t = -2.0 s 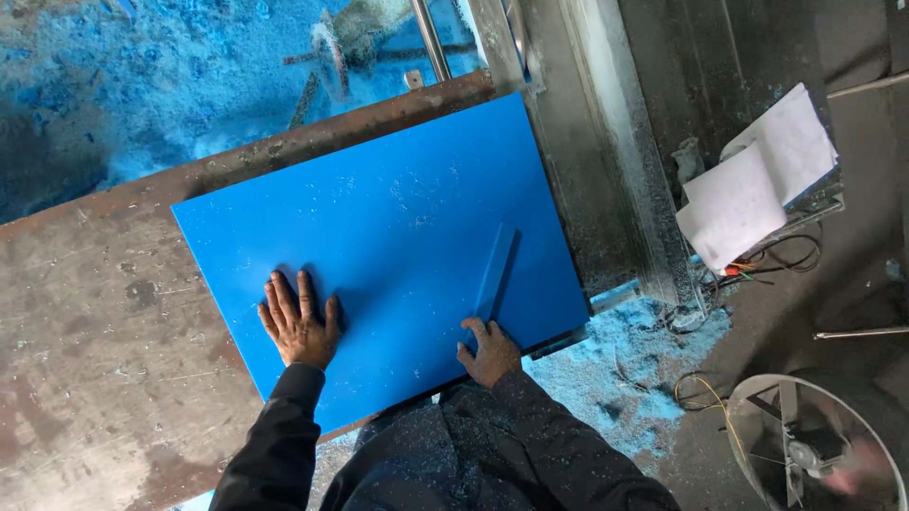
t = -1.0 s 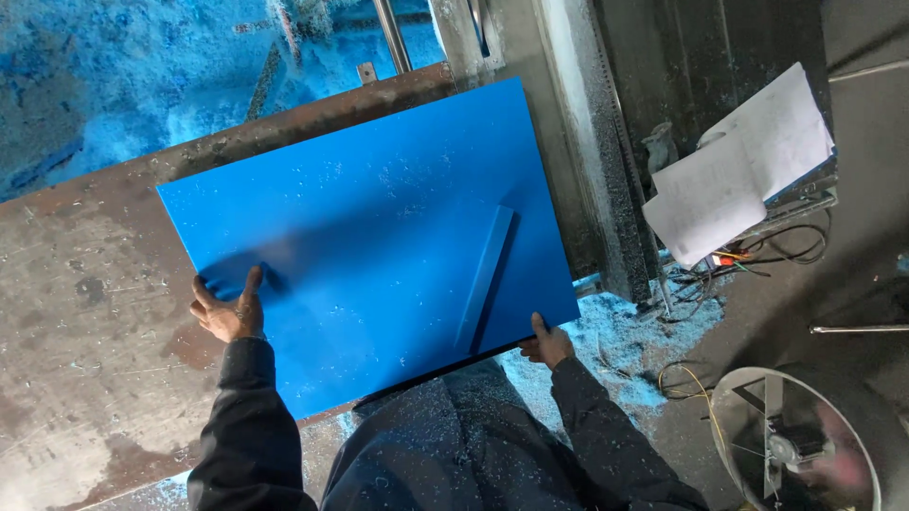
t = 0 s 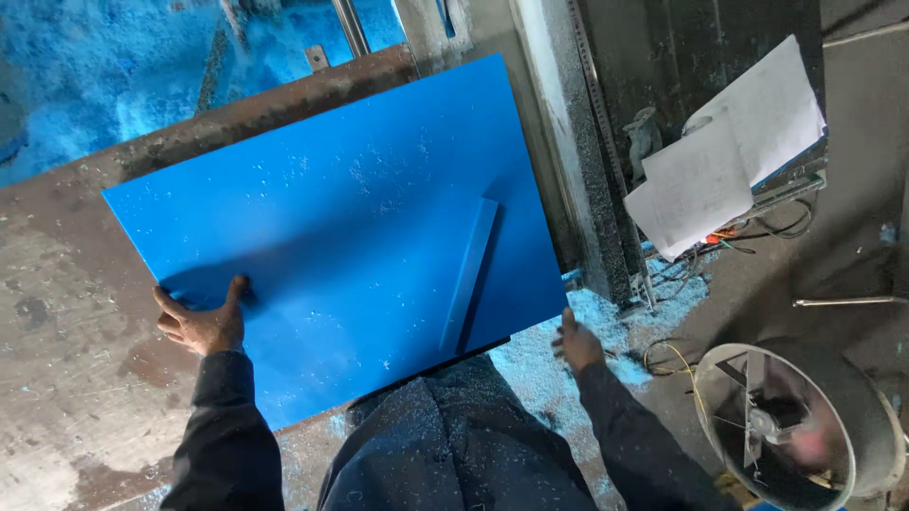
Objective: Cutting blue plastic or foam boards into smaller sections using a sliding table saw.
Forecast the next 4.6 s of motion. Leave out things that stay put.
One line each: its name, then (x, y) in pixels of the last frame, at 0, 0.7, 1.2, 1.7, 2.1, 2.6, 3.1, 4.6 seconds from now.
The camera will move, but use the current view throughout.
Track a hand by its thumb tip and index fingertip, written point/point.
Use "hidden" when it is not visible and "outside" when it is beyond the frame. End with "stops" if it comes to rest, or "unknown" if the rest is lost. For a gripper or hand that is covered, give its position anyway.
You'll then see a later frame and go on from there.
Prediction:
large blue plastic board: (348, 234) (386, 230) (380, 230) (384, 225) (375, 225) (353, 204) (358, 212) (353, 197)
blue push stick: (470, 277) (470, 277) (470, 277) (470, 277) (486, 265) (614, 414) (629, 405) (601, 369)
worn metal sliding saw table: (64, 355) (64, 355) (64, 355) (64, 355) (64, 355) (64, 355) (64, 355) (75, 310)
left hand: (241, 280)/(148, 290) (234, 263)/(190, 273) (227, 259)/(187, 268) (252, 258)/(186, 264) (395, 330)/(350, 276) (410, 342)/(379, 271) (412, 339)/(384, 271) (407, 326)/(380, 255)
right hand: (561, 311)/(570, 309) (566, 299)/(576, 296) (562, 301)/(572, 296) (557, 295)/(559, 301) (471, 302)/(505, 284) (584, 365)/(579, 365) (596, 363)/(589, 379) (589, 348)/(585, 372)

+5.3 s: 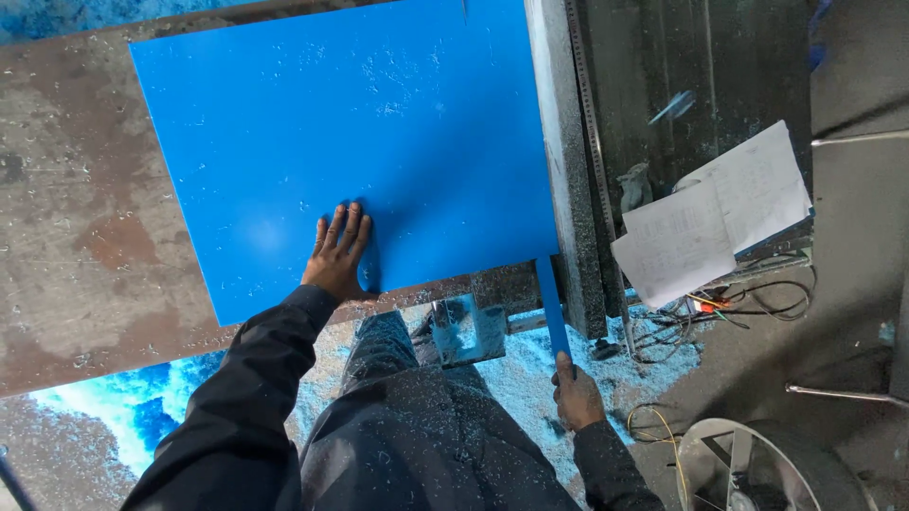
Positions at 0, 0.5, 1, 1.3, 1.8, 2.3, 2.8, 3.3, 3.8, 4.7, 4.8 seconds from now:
large blue plastic board: (352, 153) (340, 126) (329, 110) (326, 100) (314, 78) (302, 36) (297, 23) (291, 17) (269, 14) (242, 48) (247, 55)
blue push stick: (552, 312) (544, 290) (537, 268) (536, 257) (531, 238) (525, 195) (522, 184) (521, 172) (526, 161) (339, 148) (341, 159)
worn metal sliding saw table: (57, 220) (56, 205) (72, 195) (68, 185) (66, 165) (69, 130) (70, 120) (69, 111) (47, 110) outside outside
narrow blue plastic strip: hidden hidden hidden hidden hidden hidden hidden hidden (475, 26) outside outside
left hand: (376, 303)/(365, 220) (366, 284)/(354, 197) (358, 267)/(341, 175) (353, 257)/(336, 164) (344, 236)/(329, 143) (331, 197)/(314, 92) (326, 184)/(309, 80) (322, 175)/(304, 68) (325, 178)/(304, 70) (297, 232)/(271, 147) (296, 239)/(270, 154)
right hand: (560, 357)/(556, 385) (552, 333)/(548, 363) (547, 313)/(543, 343) (545, 299)/(542, 334) (539, 283)/(542, 319) (532, 238)/(533, 271) (532, 228)/(536, 264) (530, 220)/(537, 257) (536, 204)/(541, 245) (346, 217)/(380, 202) (346, 228)/(388, 209)

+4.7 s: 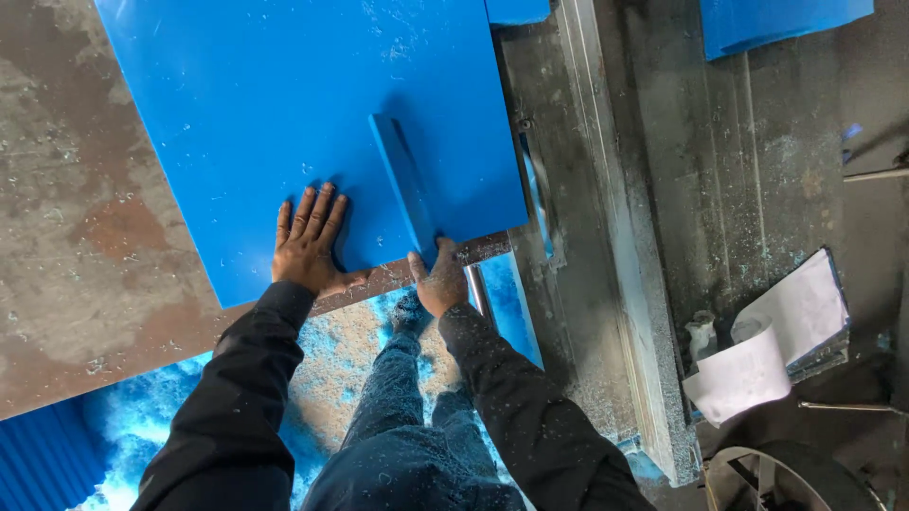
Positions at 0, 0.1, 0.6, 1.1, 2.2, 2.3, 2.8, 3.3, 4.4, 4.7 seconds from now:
large blue plastic board: (310, 92) (311, 95) (350, 169) (375, 222) (429, 291) (425, 296) (459, 289) (481, 283) (484, 278) (480, 271)
blue push stick: (403, 187) (401, 194) (421, 246) (455, 292) (512, 352) (510, 357) (538, 349) (551, 341) (591, 362) (612, 413)
worn metal sliding saw table: (57, 206) (42, 208) (63, 257) (123, 351) (191, 384) stops
left hand: (372, 281)/(344, 197) (371, 286)/(343, 203) (394, 331)/(370, 254) (422, 381)/(401, 309) (332, 311)/(283, 309) (318, 302)/(274, 303) (357, 301)/(318, 294) (382, 296)/(350, 284) (397, 331)/(348, 307) (385, 342)/(358, 317)
right hand: (414, 257)/(440, 236) (408, 264)/(444, 240) (429, 309)/(465, 282) (475, 349)/(494, 320) (537, 398)/(550, 376) (537, 401)/(551, 379) (561, 393)/(576, 374) (573, 386)/(589, 366) (604, 413)/(602, 413) (633, 459)/(621, 474)

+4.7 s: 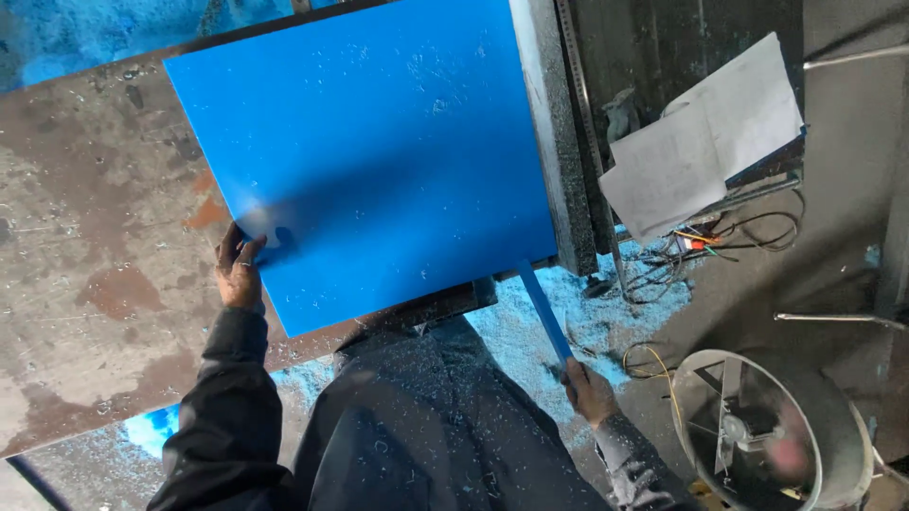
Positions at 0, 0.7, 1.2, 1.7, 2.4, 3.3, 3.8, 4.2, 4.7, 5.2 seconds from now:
large blue plastic board: (372, 163) (364, 163) (371, 160) (372, 158) (363, 145) (342, 114) (331, 96) (327, 88) (313, 54) (296, 21)
blue push stick: (547, 315) (551, 312) (550, 311) (549, 306) (546, 293) (538, 262) (527, 242) (526, 233) (520, 207) (510, 179)
worn metal sliding saw table: (50, 270) (50, 270) (50, 270) (20, 272) (18, 269) (39, 246) (30, 234) (21, 225) (22, 198) (25, 170)
left hand: (265, 237)/(240, 218) (358, 316)/(332, 245) (357, 318)/(335, 245) (357, 316)/(334, 242) (350, 309)/(329, 231) (342, 288)/(314, 205) (328, 274)/(298, 187) (326, 266)/(296, 177) (315, 238)/(281, 147) (295, 216)/(256, 117)
right hand: (570, 358)/(563, 380) (567, 355)/(564, 382) (565, 355)/(563, 384) (563, 351)/(560, 382) (561, 338)/(561, 369) (552, 309)/(552, 339) (541, 287)/(545, 323) (543, 277)/(552, 312) (535, 251)/(542, 286) (525, 226)/(536, 260)

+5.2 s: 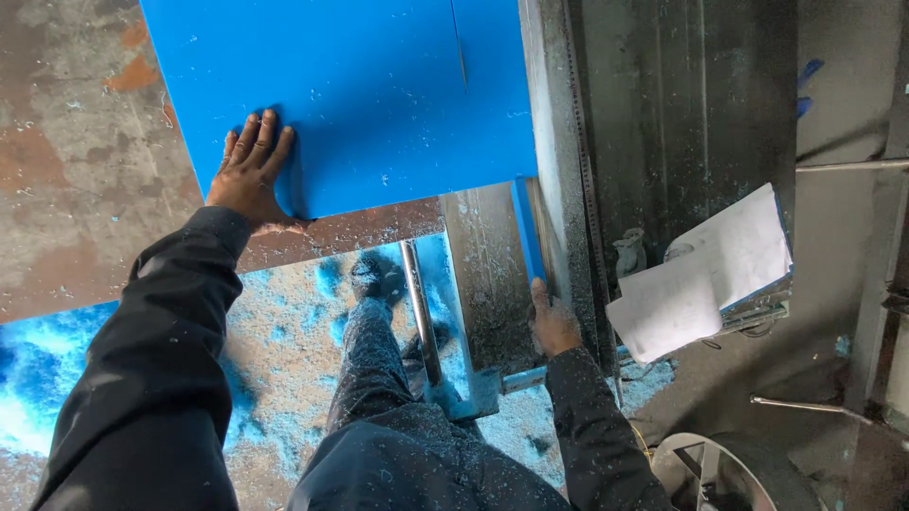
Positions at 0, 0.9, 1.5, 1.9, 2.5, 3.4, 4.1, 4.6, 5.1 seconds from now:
large blue plastic board: (352, 45) (336, 28) (320, 39) (300, 55) (301, 111) (304, 84) (329, 170) (345, 228) (362, 289)
blue push stick: (528, 236) (524, 197) (545, 180) (425, 216) (356, 218) (362, 203) (388, 278) (420, 324) (431, 374)
worn metal sliding saw table: (21, 139) (38, 117) outside outside outside outside outside outside (12, 348)
narrow blue plastic strip: hidden hidden (495, 52) outside hidden hidden hidden hidden hidden
left hand: (307, 236)/(289, 131) (299, 198)/(279, 89) (318, 235)/(293, 133) (285, 247)/(256, 163) (269, 269)/(246, 204) (286, 10)/outside (311, 110)/(257, 11) (338, 167)/(275, 80) (320, 270)/(287, 228)
right hand: (536, 286)/(539, 319) (536, 246)/(536, 284) (555, 225)/(560, 259) (446, 271)/(448, 302) (345, 270)/(393, 259) (346, 265)/(399, 265) (376, 340)/(414, 328) (422, 381)/(449, 366) (431, 429)/(454, 407)

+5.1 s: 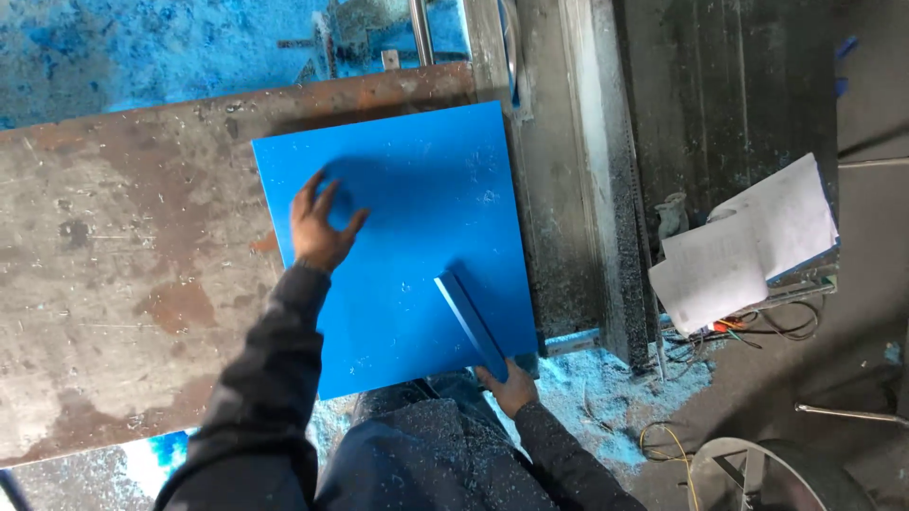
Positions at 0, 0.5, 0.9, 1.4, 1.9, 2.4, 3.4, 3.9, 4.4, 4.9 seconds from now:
large blue plastic board: (401, 248) (414, 257) (451, 241) (474, 233) (473, 231) (471, 224) (465, 209) stops
blue push stick: (472, 325) (486, 327) (525, 306) (547, 296) (547, 294) (556, 300) (586, 369) (586, 371) (583, 367) (582, 363)
left hand: (363, 216)/(332, 178) (333, 240)/(292, 223) (371, 228)/(332, 213) (393, 219)/(354, 203) (394, 216)/(353, 199) (382, 225)/(354, 199) (420, 357)/(411, 293) (420, 361)/(411, 290) stops
right hand: (476, 372)/(496, 358) (484, 377)/(507, 367) (518, 356)/(538, 349) (537, 344)/(554, 339) (538, 342)/(554, 336) (552, 350)/(569, 344) (600, 418)/(589, 442) (599, 418)/(593, 444) (596, 414)/(588, 439) (595, 409)/(589, 435)

